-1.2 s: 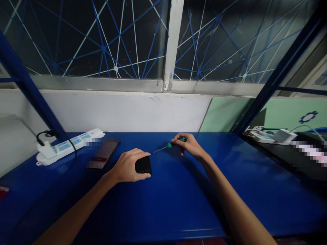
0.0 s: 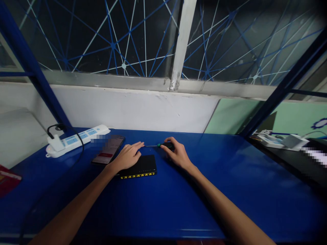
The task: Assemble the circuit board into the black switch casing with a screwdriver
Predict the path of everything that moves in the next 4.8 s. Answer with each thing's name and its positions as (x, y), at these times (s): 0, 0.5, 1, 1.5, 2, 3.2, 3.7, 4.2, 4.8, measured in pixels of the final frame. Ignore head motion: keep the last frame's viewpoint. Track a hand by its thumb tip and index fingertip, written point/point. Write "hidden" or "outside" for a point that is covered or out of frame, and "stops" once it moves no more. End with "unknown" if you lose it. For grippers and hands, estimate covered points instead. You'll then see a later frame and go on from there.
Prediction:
black network switch: (138, 166) (138, 166) (138, 166) (138, 166) (138, 166) (136, 148) stops
green and black screwdriver: (160, 146) (162, 143) (161, 143) (160, 144) (159, 144) (176, 140) (174, 142) stops
left hand: (140, 151)/(145, 146) (141, 147)/(143, 142) (142, 146)/(142, 145) (140, 146)/(142, 146) (140, 146)/(142, 148) (147, 153)/(147, 134) (146, 152)/(146, 134) (146, 153)/(146, 135) (147, 154)/(148, 137)
right hand: (163, 146)/(165, 144) (165, 143)/(167, 142) (164, 142)/(167, 141) (164, 143)/(167, 142) (164, 144)/(166, 142) (181, 135)/(182, 137) (178, 138)/(180, 140) (178, 140)/(179, 137) (178, 133)/(182, 141)

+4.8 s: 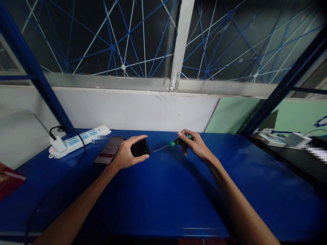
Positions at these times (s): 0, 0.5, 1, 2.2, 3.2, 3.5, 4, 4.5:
right hand: (178, 133)/(182, 141) (179, 141)/(181, 136) (178, 134)/(179, 139) (181, 143)/(181, 138) (177, 136)/(180, 139) (178, 138)/(181, 135) (180, 144)/(181, 138) (180, 147)/(182, 140)

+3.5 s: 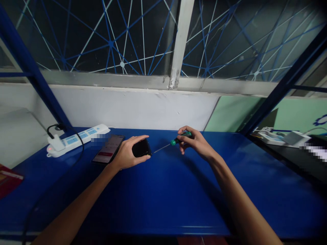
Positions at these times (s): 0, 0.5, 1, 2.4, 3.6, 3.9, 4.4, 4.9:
black network switch: (139, 149) (139, 148) (141, 150) (140, 163) (140, 163) (141, 162) (141, 156) (136, 147)
green and black screwdriver: (174, 142) (174, 143) (173, 142) (171, 142) (168, 143) (170, 143) (177, 136) (173, 140)
left hand: (148, 155)/(149, 137) (148, 155)/(149, 137) (149, 156)/(150, 138) (152, 152)/(152, 153) (151, 153)/(147, 155) (154, 161)/(153, 144) (151, 163)/(154, 141) (145, 153)/(146, 133)
right hand: (178, 137)/(181, 134) (180, 142)/(181, 136) (180, 146)/(182, 138) (178, 144)/(179, 137) (175, 146)/(175, 139) (177, 145)/(177, 138) (185, 139)/(187, 132) (181, 143)/(182, 135)

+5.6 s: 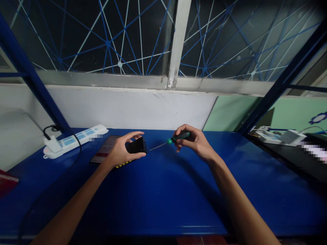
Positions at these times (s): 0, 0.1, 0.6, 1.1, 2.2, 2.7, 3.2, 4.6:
right hand: (177, 141)/(180, 136) (175, 139)/(179, 134) (174, 134)/(178, 133) (177, 132)/(179, 133) (175, 130)/(179, 135) (174, 133)/(178, 136) (173, 134)/(176, 135) (172, 139)/(175, 133)

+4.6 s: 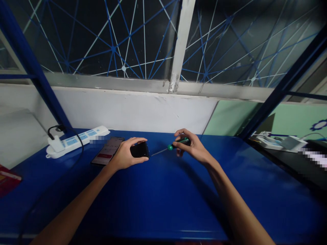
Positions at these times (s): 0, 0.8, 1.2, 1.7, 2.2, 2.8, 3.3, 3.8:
black network switch: (137, 150) (138, 150) (142, 159) (143, 172) (144, 173) (147, 181) (147, 180) (141, 178)
green and black screwdriver: (171, 147) (171, 147) (180, 139) (176, 142) (175, 143) (167, 142) (158, 146) (158, 145)
left hand: (147, 157)/(147, 142) (147, 157)/(147, 141) (151, 168)/(153, 150) (154, 184)/(166, 168) (161, 167)/(150, 165) (157, 171)/(152, 178) (160, 168)/(145, 165) (150, 168)/(148, 161)
right hand: (173, 142)/(176, 136) (172, 139)/(177, 142) (185, 129)/(189, 137) (180, 132)/(183, 140) (178, 133)/(182, 140) (170, 138)/(171, 140) (163, 144)/(163, 144) (164, 144)/(164, 144)

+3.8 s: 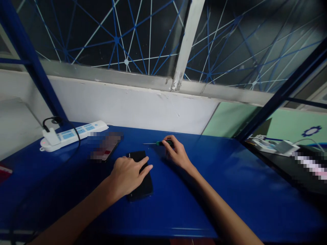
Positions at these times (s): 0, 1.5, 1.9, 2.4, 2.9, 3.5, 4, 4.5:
black network switch: (139, 176) (143, 161) (143, 161) (143, 161) (143, 161) (145, 159) (139, 146) (140, 147)
green and black screwdriver: (159, 143) (165, 142) (164, 142) (164, 143) (166, 141) (176, 136) (175, 137) (174, 137)
left hand: (150, 166)/(147, 158) (147, 146)/(146, 148) (145, 146)/(146, 148) (144, 147)/(147, 147) (147, 149)/(147, 146) (152, 168)/(153, 149) (148, 153)/(147, 137) (148, 154)/(148, 138)
right hand: (165, 142)/(164, 142) (172, 136)/(172, 140) (172, 136)/(172, 140) (171, 137)/(171, 140) (173, 136)/(174, 139) (185, 130)/(184, 134) (183, 131)/(183, 135) (182, 131)/(182, 136)

